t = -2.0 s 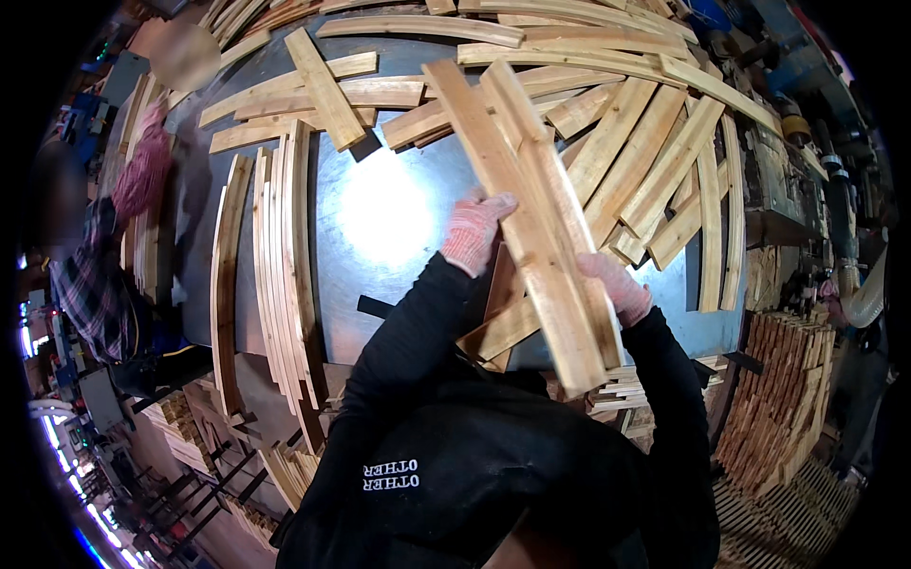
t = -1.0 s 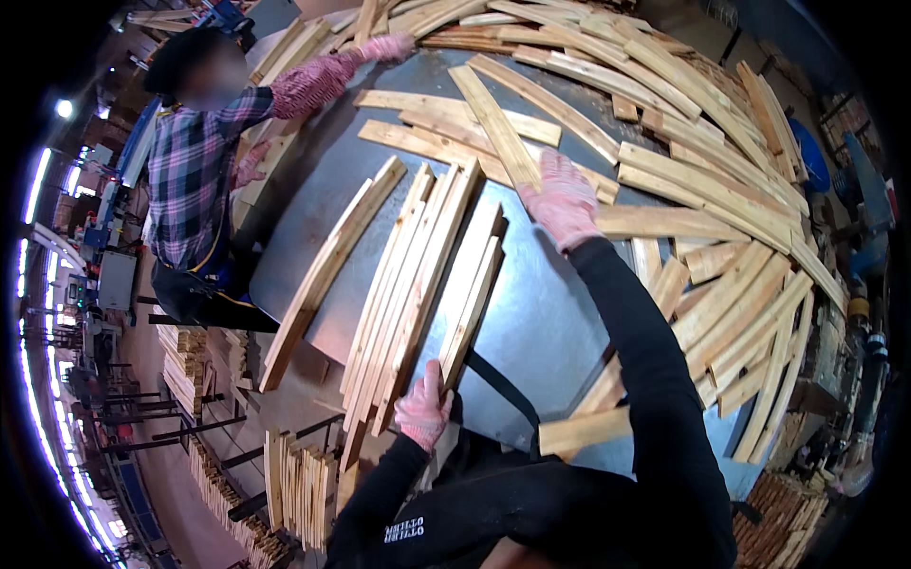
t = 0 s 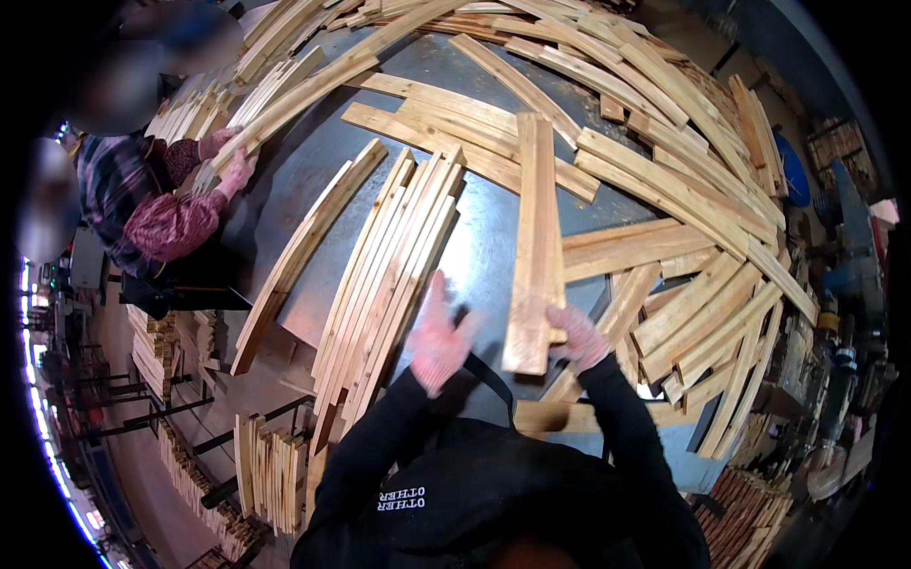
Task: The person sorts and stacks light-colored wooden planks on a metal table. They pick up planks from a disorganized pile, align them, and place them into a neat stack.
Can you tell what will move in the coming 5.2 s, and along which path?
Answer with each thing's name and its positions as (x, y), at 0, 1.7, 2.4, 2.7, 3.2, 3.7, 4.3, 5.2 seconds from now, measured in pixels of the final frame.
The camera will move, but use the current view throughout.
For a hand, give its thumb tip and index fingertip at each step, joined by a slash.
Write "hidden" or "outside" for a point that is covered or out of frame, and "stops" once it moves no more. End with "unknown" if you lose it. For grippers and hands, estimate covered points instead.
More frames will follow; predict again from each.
bunch of yellowish planks: (535, 242) (527, 290) (445, 228) (478, 288) (467, 314) (452, 316) (466, 310) (460, 296)
pair of reddish planks: (633, 249) (633, 249) (644, 134) (620, 221) (497, 315) (522, 347) (478, 301) (478, 301)
knotty yellow plank: (598, 417) (598, 417) (598, 417) (598, 417) (598, 417) (598, 417) (598, 417) (515, 325)
left hand: (476, 313)/(437, 275) (521, 314)/(514, 315) (441, 343)/(425, 316) (464, 360)/(443, 344) (485, 363)/(441, 321) (452, 331)/(444, 314) (458, 352)/(432, 297) (446, 352)/(409, 314)
right hand: (542, 350)/(536, 312) (526, 317)/(533, 302) (653, 185)/(668, 141) (652, 153)/(626, 148) (502, 266)/(518, 285) (532, 308)/(540, 332) (472, 491)/(474, 480) (518, 294)/(528, 289)

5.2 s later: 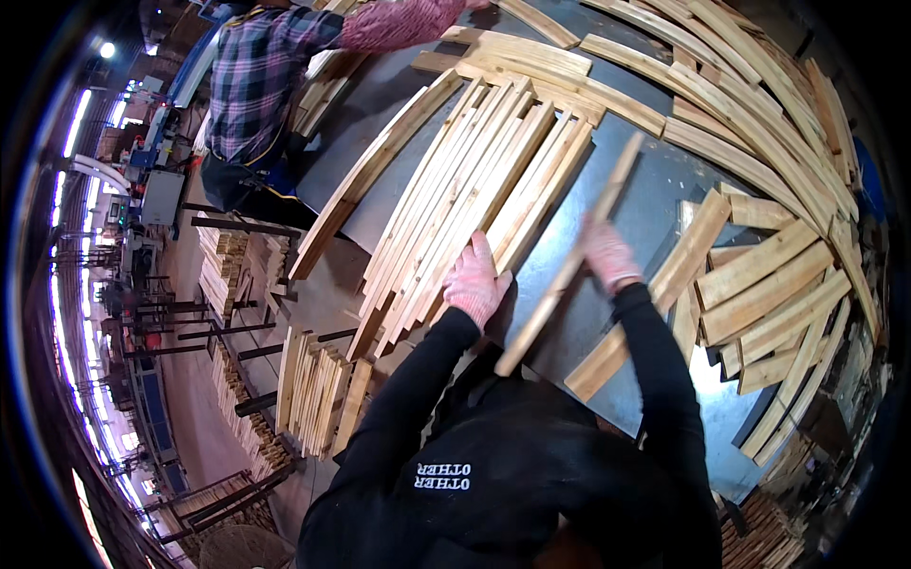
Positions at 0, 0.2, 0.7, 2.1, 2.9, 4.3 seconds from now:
knotty yellow plank: (572, 256) (520, 239) hidden hidden hidden hidden
wide stack of aligned planks: (448, 213) (466, 207) (458, 199) (455, 236) (420, 210) (469, 231)
bunch of long planks: (370, 164) (370, 164) (370, 164) (370, 164) (299, 234) (302, 291)
left hand: (498, 275)/(465, 231) (437, 215)/(405, 191) (444, 174)/(442, 153) (428, 199)/(421, 190) (300, 287)/(314, 282) (333, 339)/(351, 325)
right hand: (577, 224)/(590, 225) (535, 202)/(560, 208) (533, 184)/(558, 179) (505, 230)/(537, 209) (461, 256)/(504, 238) (473, 84)/(491, 66)

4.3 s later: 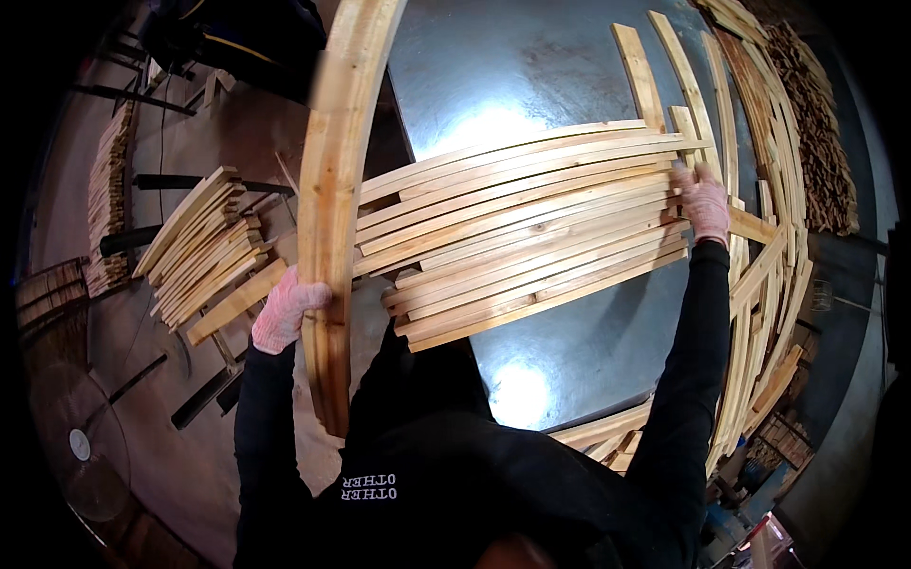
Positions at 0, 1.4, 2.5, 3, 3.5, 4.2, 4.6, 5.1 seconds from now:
wide stack of aligned planks: (520, 235) (568, 225) (559, 42) (563, 20) (601, 14) stops
bunch of long planks: (335, 199) (541, 124) (489, 9) outside outside outside hidden hidden
short tan plank: (743, 225) (743, 225) (636, 31) (775, 241) (653, 229) (567, 105) (524, 111) (524, 111)
bunch of light flat planks: hidden (742, 251) (742, 251) (742, 251) (742, 251) (701, 222) (726, 250) (655, 146)
short brown plank: hidden (739, 173) (739, 173) (739, 173) (739, 173) (739, 173) (725, 158) (706, 153)
left hand: (325, 287)/(341, 254) (487, 155)/(499, 110) (462, 60)/(493, 118) (452, 33)/(482, 88) (508, 220)/(527, 161) (543, 141)/(555, 109) (671, 190)/(658, 162) (610, 213)/(592, 205)
right hand: (678, 167)/(696, 166) (510, 272)/(554, 273) (637, 114)/(669, 99) (765, 295)/(782, 287) (727, 326)/(740, 308) (644, 238)/(683, 262) (695, 270)/(687, 274) (703, 305)/(724, 302)

